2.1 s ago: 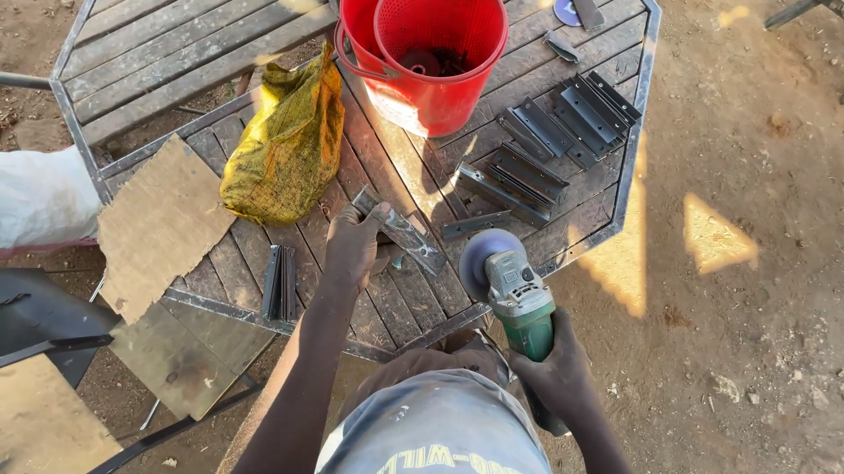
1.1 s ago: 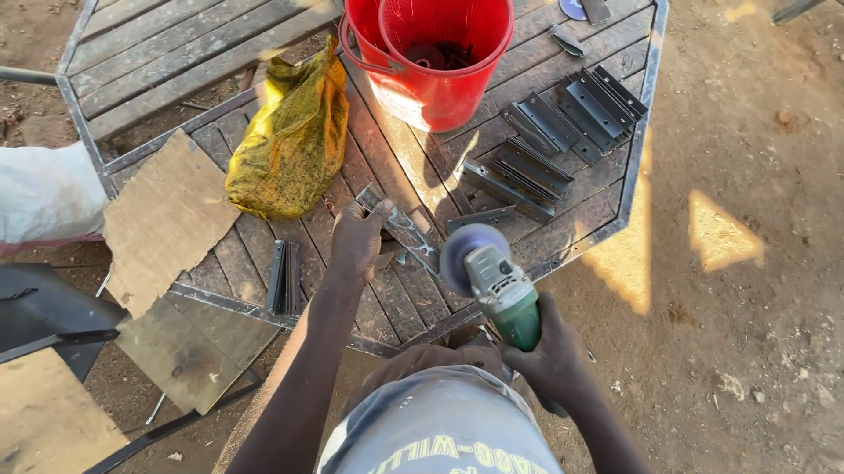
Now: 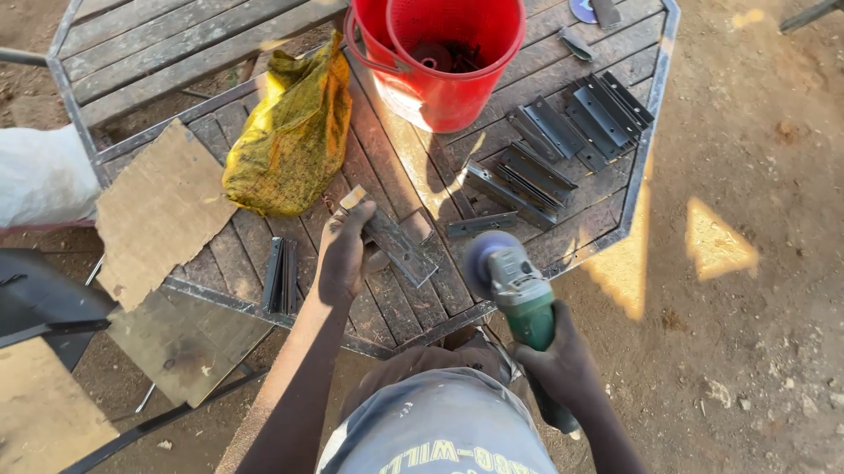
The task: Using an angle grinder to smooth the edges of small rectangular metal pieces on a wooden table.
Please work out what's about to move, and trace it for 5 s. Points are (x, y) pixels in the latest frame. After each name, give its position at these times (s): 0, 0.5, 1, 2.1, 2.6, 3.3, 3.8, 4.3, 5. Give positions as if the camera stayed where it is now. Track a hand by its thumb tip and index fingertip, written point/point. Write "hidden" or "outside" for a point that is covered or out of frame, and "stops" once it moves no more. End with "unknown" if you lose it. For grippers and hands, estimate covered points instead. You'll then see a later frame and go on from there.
green angle grinder: (524, 300) (531, 292) (530, 286) (507, 285) (497, 290) (532, 294) (528, 294) (534, 279) (545, 268)
metal angle bracket with holes: (390, 238) (367, 238) (384, 222) (398, 211) (389, 212) (254, 306) (259, 257) (261, 263) (269, 271)
left hand: (371, 207)/(373, 212) (350, 208)/(367, 221) (361, 171)/(359, 193) (365, 158)/(362, 169) (355, 178)/(357, 182) (242, 276)/(238, 276) (271, 252)/(251, 266) (254, 262)/(258, 263) (313, 248)/(292, 242)
right hand: (514, 348)/(534, 316) (522, 344)/(539, 316) (509, 334)/(525, 293) (498, 339)/(507, 285) (495, 341)/(512, 294) (518, 337)/(538, 302) (515, 334)/(540, 301) (521, 316)/(543, 296) (525, 302)/(541, 286)

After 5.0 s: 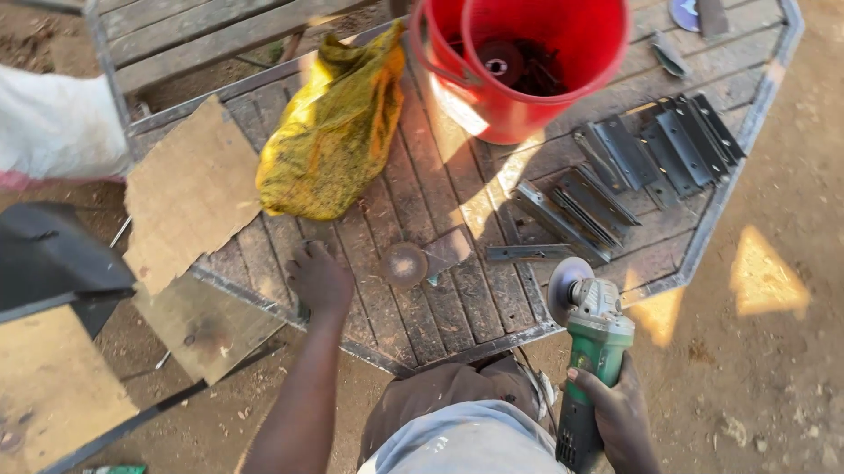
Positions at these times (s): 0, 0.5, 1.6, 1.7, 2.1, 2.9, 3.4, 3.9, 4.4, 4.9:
green angle grinder: (599, 334) (652, 397) (588, 354) (583, 357) (563, 362) (558, 370) (560, 379) (560, 383) (569, 386) (557, 390)
metal angle bracket with holes: (529, 253) (540, 248) (439, 315) (447, 321) (472, 325) (460, 325) (472, 338) (470, 335) (465, 342) (463, 346)
left hand: (342, 260)/(321, 251) (529, 254)/(527, 251) (442, 283)/(436, 301) (443, 285)/(438, 301) (457, 293)/(459, 316) (437, 311)/(450, 316) (433, 333)/(460, 310) (438, 330)/(459, 313) (446, 325)/(452, 326) (434, 333)/(448, 329)
right hand: (572, 371)/(590, 350) (621, 427)/(641, 414) (559, 401)/(581, 367) (553, 405)/(577, 364) (543, 415)/(562, 378) (537, 422)/(560, 382) (542, 435)/(566, 403) (545, 441)/(571, 404) (548, 438)/(568, 395) (545, 448)/(552, 400)

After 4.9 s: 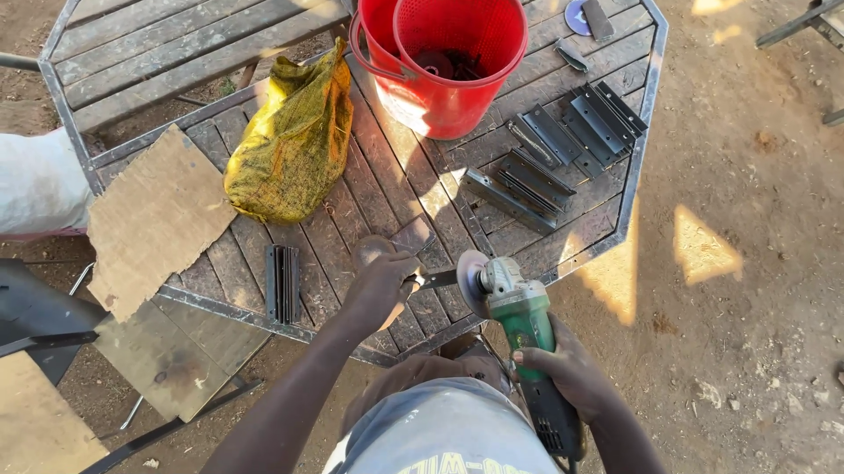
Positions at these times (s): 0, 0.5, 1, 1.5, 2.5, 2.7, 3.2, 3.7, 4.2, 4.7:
green angle grinder: (520, 308) (521, 307) (503, 302) (504, 304) (525, 307) (528, 309) (511, 313) (498, 320) (518, 311) (520, 313)
metal angle bracket with holes: (433, 280) (388, 240) (396, 231) (396, 247) (396, 255) (387, 256) (406, 260) (392, 262) (389, 262) (382, 249)
left hand: (407, 286)/(420, 280) (378, 249)/(378, 230) (386, 209)/(384, 206) (387, 221)/(385, 222) (387, 231)/(379, 239) (388, 234)/(380, 244) (393, 230)/(400, 238) (378, 229)/(385, 244) (360, 229)/(371, 236) (342, 224)/(351, 220)
right hand: (516, 355)/(518, 323) (514, 354)/(526, 320) (501, 356)/(518, 321) (504, 357)/(518, 313) (518, 359)/(534, 330) (518, 362)/(540, 335) (507, 366)/(523, 331) (500, 372)/(514, 327) (509, 361)/(522, 320) (513, 366)/(524, 314)

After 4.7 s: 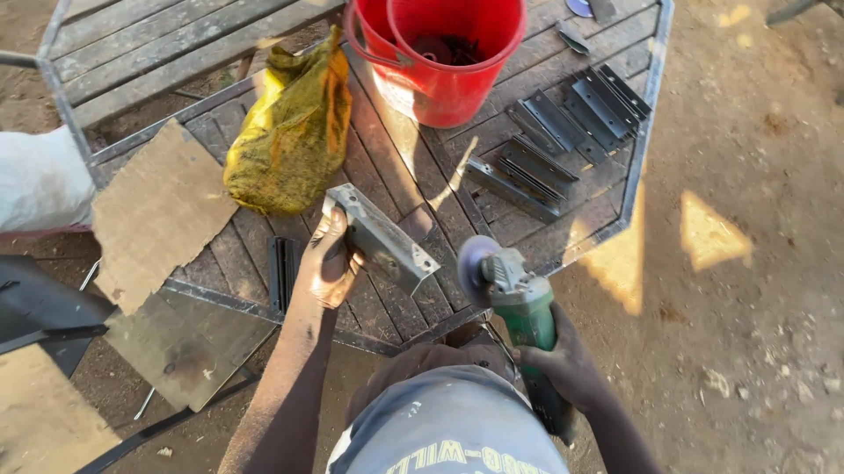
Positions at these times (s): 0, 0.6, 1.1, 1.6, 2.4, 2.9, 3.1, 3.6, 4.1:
green angle grinder: (522, 302) (537, 282) (527, 246) (525, 248) (530, 252) (518, 254) (514, 252) (526, 267) (525, 274)
metal angle bracket with holes: (382, 238) (363, 189) (416, 131) (410, 156) (375, 137) (371, 162) (388, 172) (397, 170) (406, 171)
left hand: (342, 214)/(351, 210) (354, 190)/(350, 180) (386, 86)/(378, 82) (392, 115)/(385, 120) (349, 90)/(346, 92) (299, 110)/(334, 119) (323, 121)/(333, 133) (329, 124)/(353, 147) (342, 117)/(377, 134)
right hand: (515, 353)/(526, 302) (524, 329)/(539, 289) (508, 293)/(517, 253) (511, 301)/(515, 255) (512, 303)/(524, 260) (499, 304)/(525, 263) (498, 300)/(530, 260) (510, 315)/(518, 270) (510, 324)/(513, 279)

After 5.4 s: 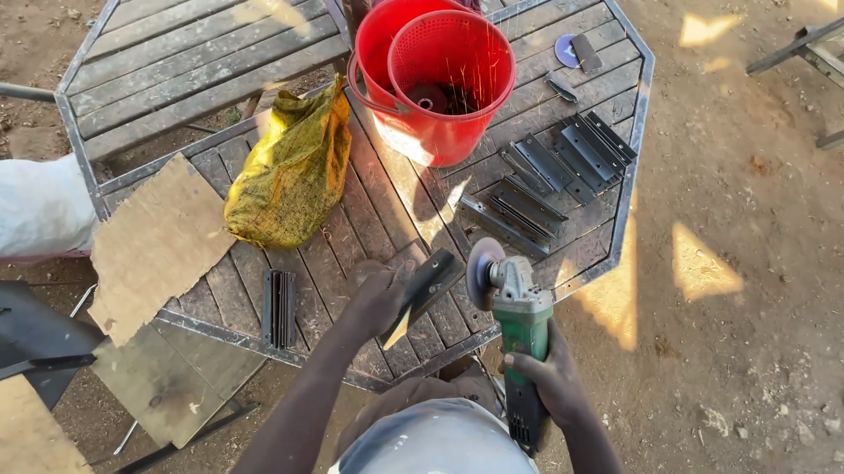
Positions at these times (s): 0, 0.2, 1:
left hand: (407, 279)/(398, 307) (412, 273)/(399, 313) (414, 284)/(414, 284)

